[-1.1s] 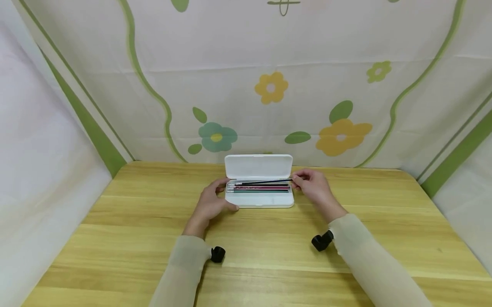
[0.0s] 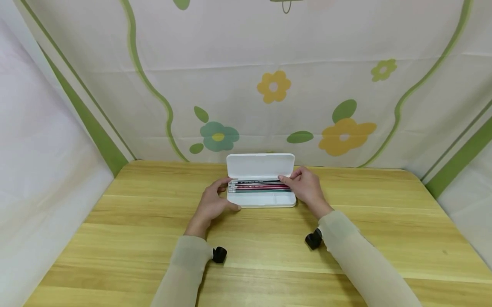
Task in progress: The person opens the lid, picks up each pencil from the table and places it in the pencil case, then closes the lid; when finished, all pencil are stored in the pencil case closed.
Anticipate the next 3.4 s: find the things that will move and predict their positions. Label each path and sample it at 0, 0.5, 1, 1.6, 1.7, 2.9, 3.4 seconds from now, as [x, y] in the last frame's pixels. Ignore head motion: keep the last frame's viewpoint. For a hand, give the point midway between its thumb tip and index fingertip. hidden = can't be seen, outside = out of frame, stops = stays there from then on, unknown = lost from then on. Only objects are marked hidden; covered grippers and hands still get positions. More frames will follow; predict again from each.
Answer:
right hand: [287, 179] [293, 180] [293, 179] [292, 180] [292, 181] [297, 165] [294, 176]

